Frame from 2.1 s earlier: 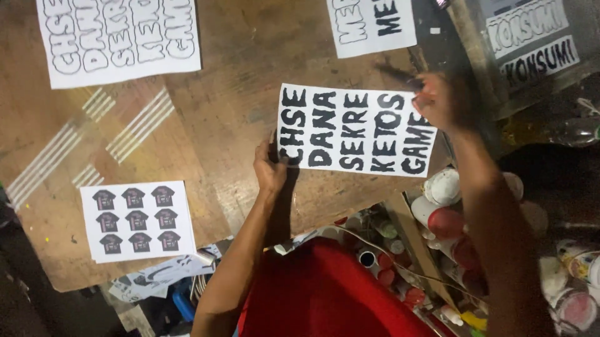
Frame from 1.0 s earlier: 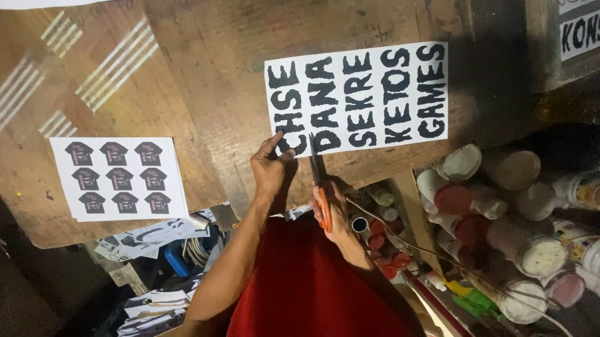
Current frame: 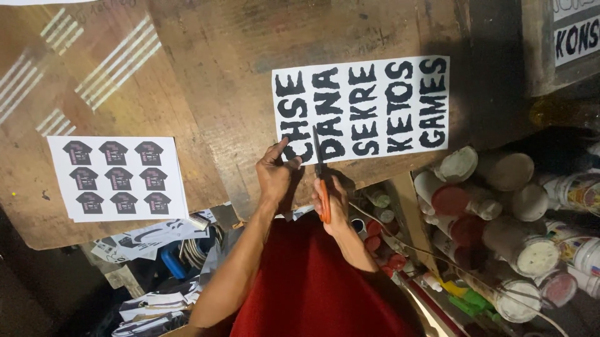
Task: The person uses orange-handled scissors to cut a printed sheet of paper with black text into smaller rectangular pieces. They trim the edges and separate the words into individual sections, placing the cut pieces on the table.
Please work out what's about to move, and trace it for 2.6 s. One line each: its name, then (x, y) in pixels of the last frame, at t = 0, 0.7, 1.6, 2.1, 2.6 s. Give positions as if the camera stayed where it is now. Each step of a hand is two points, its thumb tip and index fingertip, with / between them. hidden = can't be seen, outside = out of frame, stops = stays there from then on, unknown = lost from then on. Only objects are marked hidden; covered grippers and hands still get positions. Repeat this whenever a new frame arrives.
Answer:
orange-handled scissors: (322, 181) (322, 176) (326, 159) (328, 146) (330, 139)
left hand: (301, 161)/(287, 139) (300, 162)/(283, 140) (305, 165)/(287, 141) (309, 167)/(289, 140) (309, 171)/(290, 144)
right hand: (317, 181)/(320, 184) (317, 174)/(321, 179) (323, 164)/(324, 161) (327, 144)/(329, 150) (324, 136)/(329, 145)

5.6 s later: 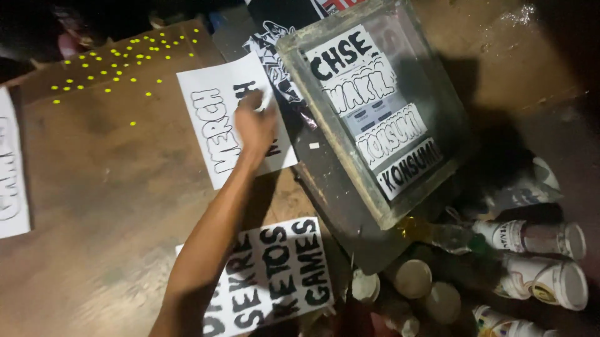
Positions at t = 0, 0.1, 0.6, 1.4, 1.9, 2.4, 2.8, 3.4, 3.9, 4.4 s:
orange-handled scissors: hidden hidden (373, 211) (383, 238) (388, 252) (387, 259) (341, 295) outside (340, 322) (349, 290)
white sheet with solid black words: (262, 279) (262, 279) (262, 279) (262, 279) (262, 279) (262, 279) (262, 279) (262, 279) (262, 279) (263, 264)
left hand: (273, 107)/(265, 94) (229, 157)/(218, 146) (223, 266)/(211, 248) (325, 83)/(325, 70) (341, 108)/(338, 95) (346, 110)/(342, 80) (174, 265)/(155, 256) (221, 306)/(184, 295) (197, 291)/(164, 277) (206, 241)/(199, 214)
right hand: (362, 325)/(352, 324) (362, 318)/(352, 317) (362, 219)/(381, 208) (397, 238)/(407, 245) (382, 250)/(385, 254) (381, 251)/(391, 261) (336, 298)/(338, 298) outside (320, 328)/(346, 317) (350, 294)/(356, 302)

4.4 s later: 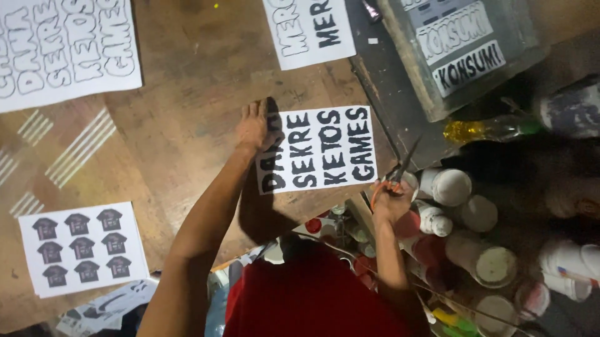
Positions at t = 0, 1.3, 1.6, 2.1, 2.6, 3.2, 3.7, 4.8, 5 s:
orange-handled scissors: (394, 178) (388, 195) (371, 202) (318, 246) (311, 225) (313, 223) stops
white sheet with solid black words: (317, 150) (315, 146) (249, 139) (245, 149) (243, 150) (242, 150) (243, 156) (248, 170) (249, 173)
left hand: (269, 125)/(264, 101) (265, 125)/(272, 111) (244, 189)/(244, 175) (291, 184)/(277, 169) (288, 187)/(274, 170) (288, 189)/(275, 171) (288, 195)/(274, 176) (294, 205)/(277, 185) (296, 208)/(278, 189)
right hand: (394, 182)/(399, 189) (373, 205)/(394, 201) (354, 206)/(375, 201) (316, 241)/(307, 249) (308, 223)/(308, 221) (308, 223)/(309, 221) (307, 221)/(310, 219) (308, 214)/(311, 217) (309, 212)/(313, 215)

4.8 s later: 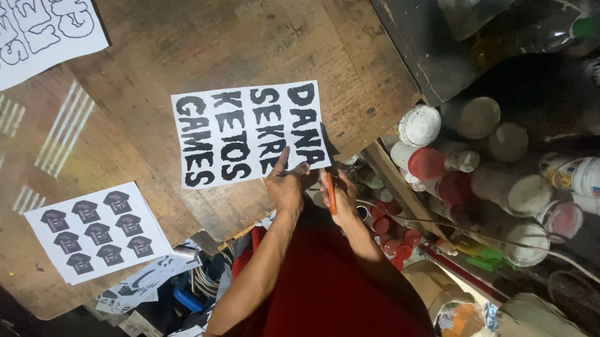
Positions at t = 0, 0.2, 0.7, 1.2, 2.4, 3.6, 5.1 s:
orange-handled scissors: (329, 180) (330, 177) (333, 173) (338, 160) (335, 152) (308, 136) (263, 198)
white sheet with solid black words: (251, 134) (253, 137) (255, 138) (257, 141) (258, 144) (258, 108) (240, 115)
left hand: (307, 165)/(286, 146) (310, 168)/(287, 150) (311, 168)/(290, 151) (311, 175)/(291, 156) (312, 181)/(290, 161) (236, 192)/(218, 184) (228, 178)/(211, 164)
right hand: (323, 173)/(327, 175) (324, 170)/(328, 172) (329, 169)/(335, 164) (333, 151)/(332, 156) (317, 143)/(322, 151) (286, 141)/(316, 133) (259, 201)/(265, 200)

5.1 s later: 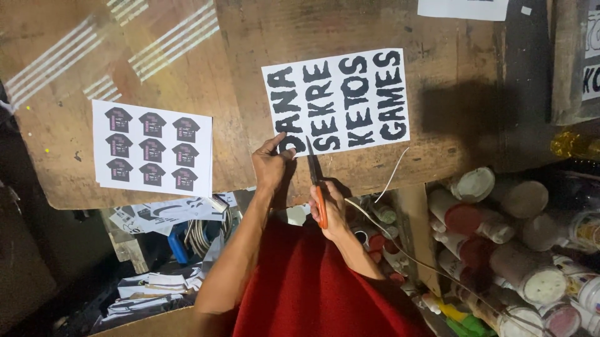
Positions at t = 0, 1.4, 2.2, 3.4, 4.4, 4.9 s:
orange-handled scissors: (316, 185) (319, 158) (318, 141) (315, 124) (452, 160) (447, 166)
white sheet with solid black words: (336, 102) (341, 109) (343, 110) (343, 115) (349, 104) (349, 104)
paper strip reading DANA: hidden hidden hidden hidden (471, 45) outside
left hand: (296, 153)/(285, 133) (297, 155)/(284, 132) (300, 156)/(286, 134) (297, 158)/(282, 134) (418, 58)/(413, 49) outside
right hand: (312, 187)/(315, 188) (313, 153)/(316, 159) (312, 135)/(319, 144) (307, 116)/(313, 127) (430, 165)/(456, 160) unknown

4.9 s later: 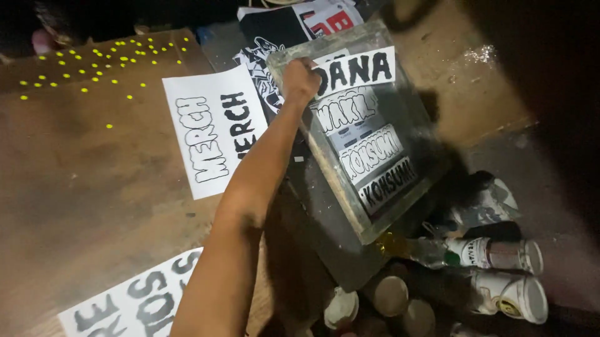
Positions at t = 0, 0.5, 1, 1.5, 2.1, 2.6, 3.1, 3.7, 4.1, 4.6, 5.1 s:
orange-handled scissors: (297, 313) (299, 316) (300, 319) (260, 302) (278, 254) (235, 295) outside (152, 332) (178, 279) outside outside
white sheet with solid black words: (136, 301) (136, 301) (136, 301) (164, 310) (162, 299) (169, 289) outside outside outside (103, 322) (94, 336)
paper strip reading DANA: (351, 73) (329, 72) hidden hidden hidden hidden hidden hidden hidden hidden hidden
left hand: (309, 78)/(317, 69) (312, 81)/(313, 76) (157, 218)/(143, 207) outside outside outside outside outside outside outside outside

